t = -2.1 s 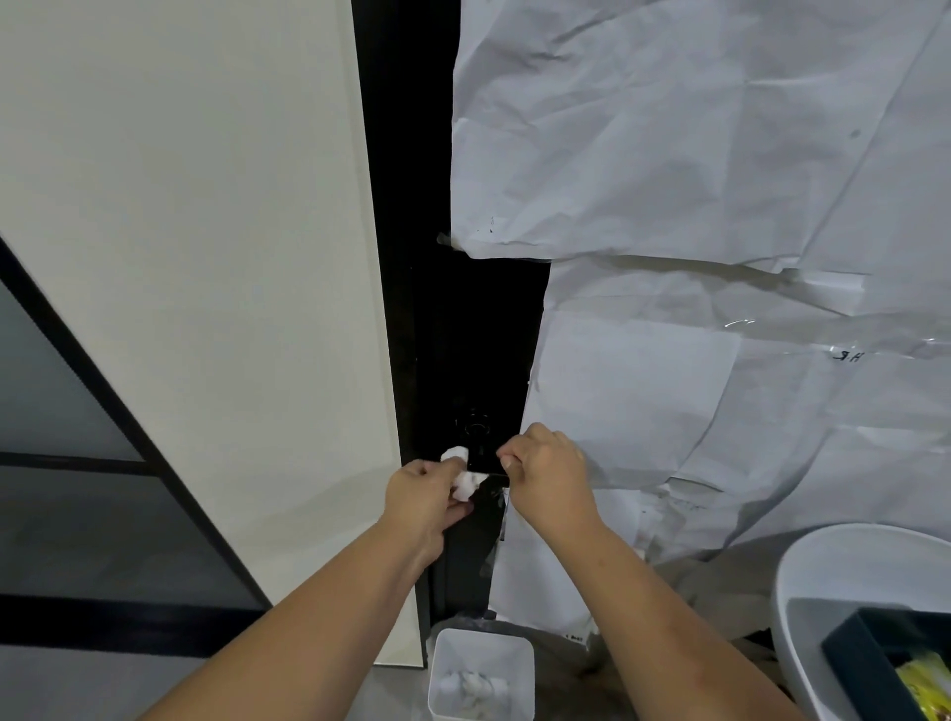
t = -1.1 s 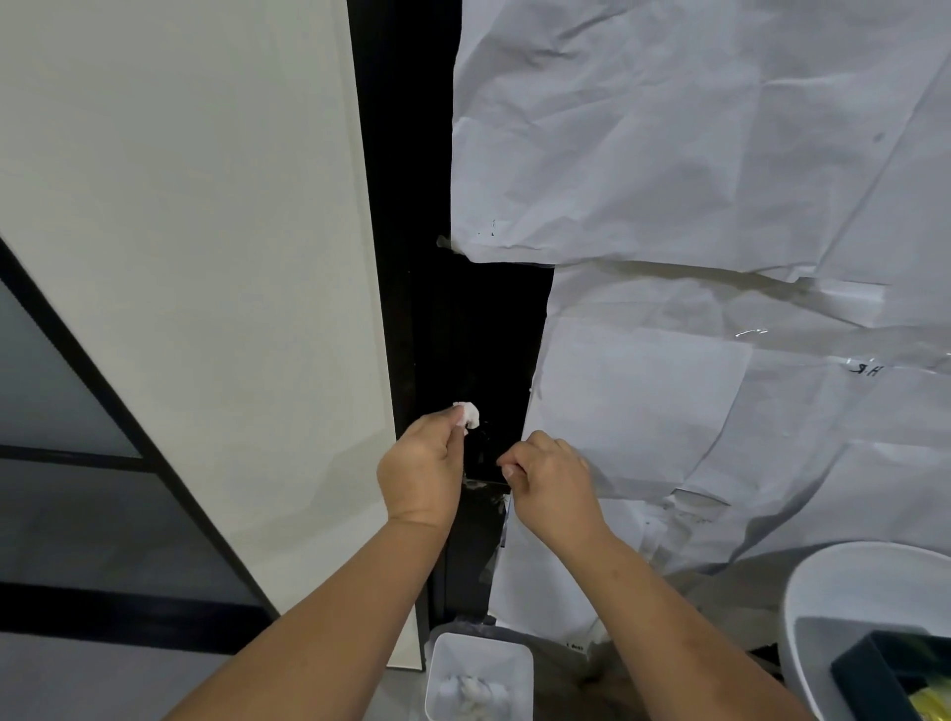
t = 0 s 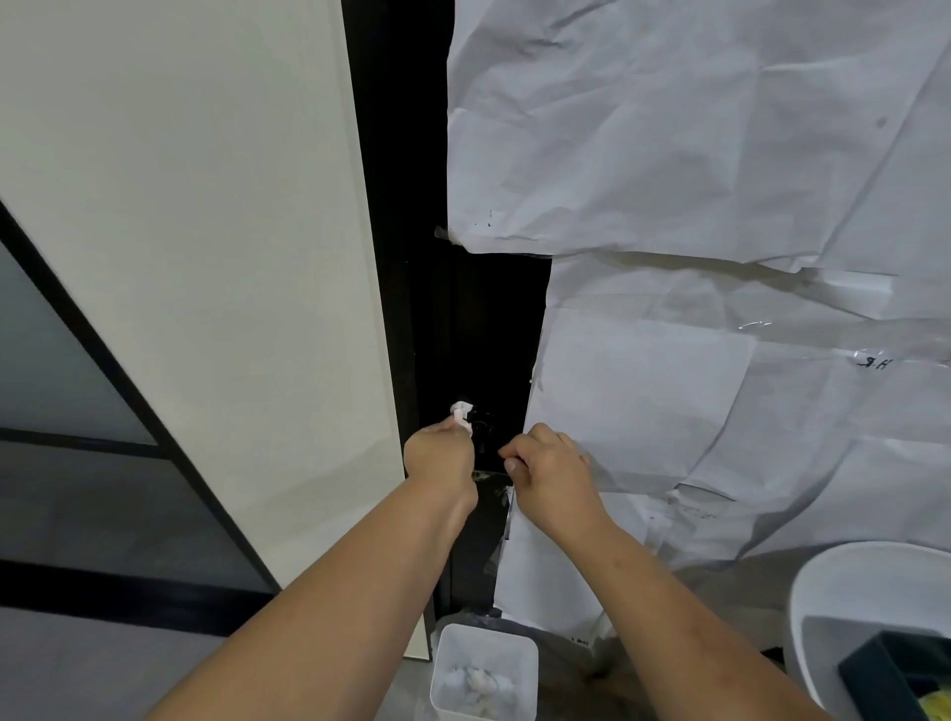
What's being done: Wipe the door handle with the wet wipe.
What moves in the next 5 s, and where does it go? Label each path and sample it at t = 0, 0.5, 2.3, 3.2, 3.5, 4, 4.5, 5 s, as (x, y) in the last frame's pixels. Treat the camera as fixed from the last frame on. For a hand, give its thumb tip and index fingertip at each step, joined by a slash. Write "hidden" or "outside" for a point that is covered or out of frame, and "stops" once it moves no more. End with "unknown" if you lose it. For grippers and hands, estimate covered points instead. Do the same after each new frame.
left hand: (462, 427)/(460, 423) (461, 411)/(483, 429) (455, 406)/(464, 436) (462, 419)/(461, 430) (460, 414)/(464, 410) (450, 442)/(450, 447) (465, 422)/(478, 436) (456, 436)/(452, 425)

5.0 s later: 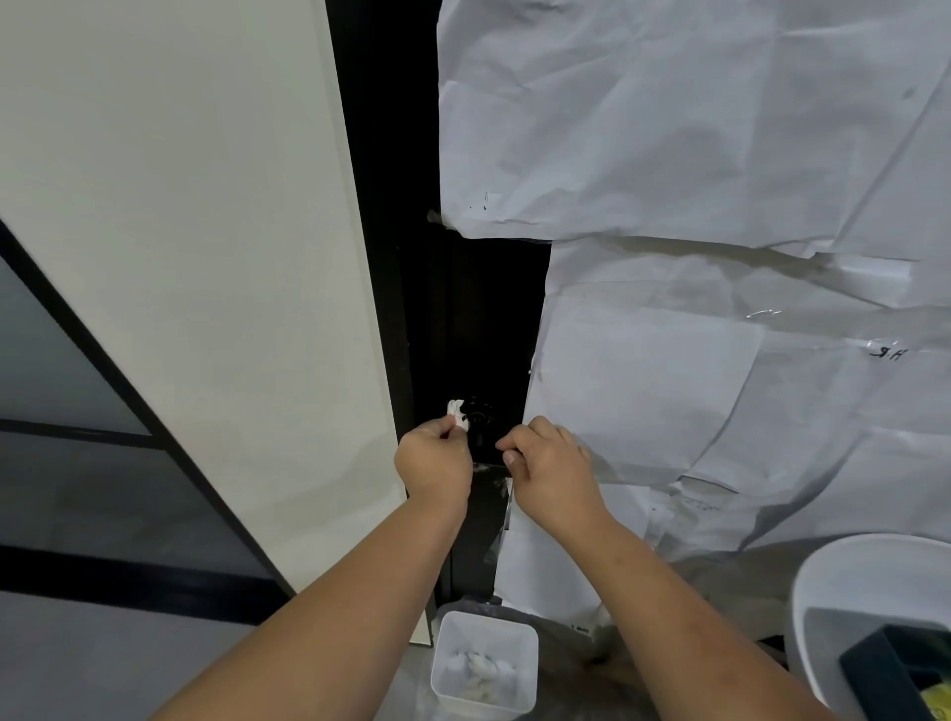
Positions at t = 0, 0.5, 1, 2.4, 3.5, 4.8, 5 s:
white wet wipe: (458, 415) (459, 418) (460, 426) (503, 453) (507, 453) (514, 562) (508, 612)
left hand: (454, 427)/(449, 416) (457, 444)/(459, 427) (465, 445)/(464, 437) (488, 467)/(494, 447) (487, 464)/(489, 448) (489, 564)/(495, 556) (478, 611)/(488, 603)
right hand: (510, 450)/(498, 445) (511, 451)/(499, 444) (511, 453)/(499, 444) (539, 475)/(523, 462) (542, 484)/(527, 471) (542, 569)/(533, 559) (536, 617)/(523, 606)

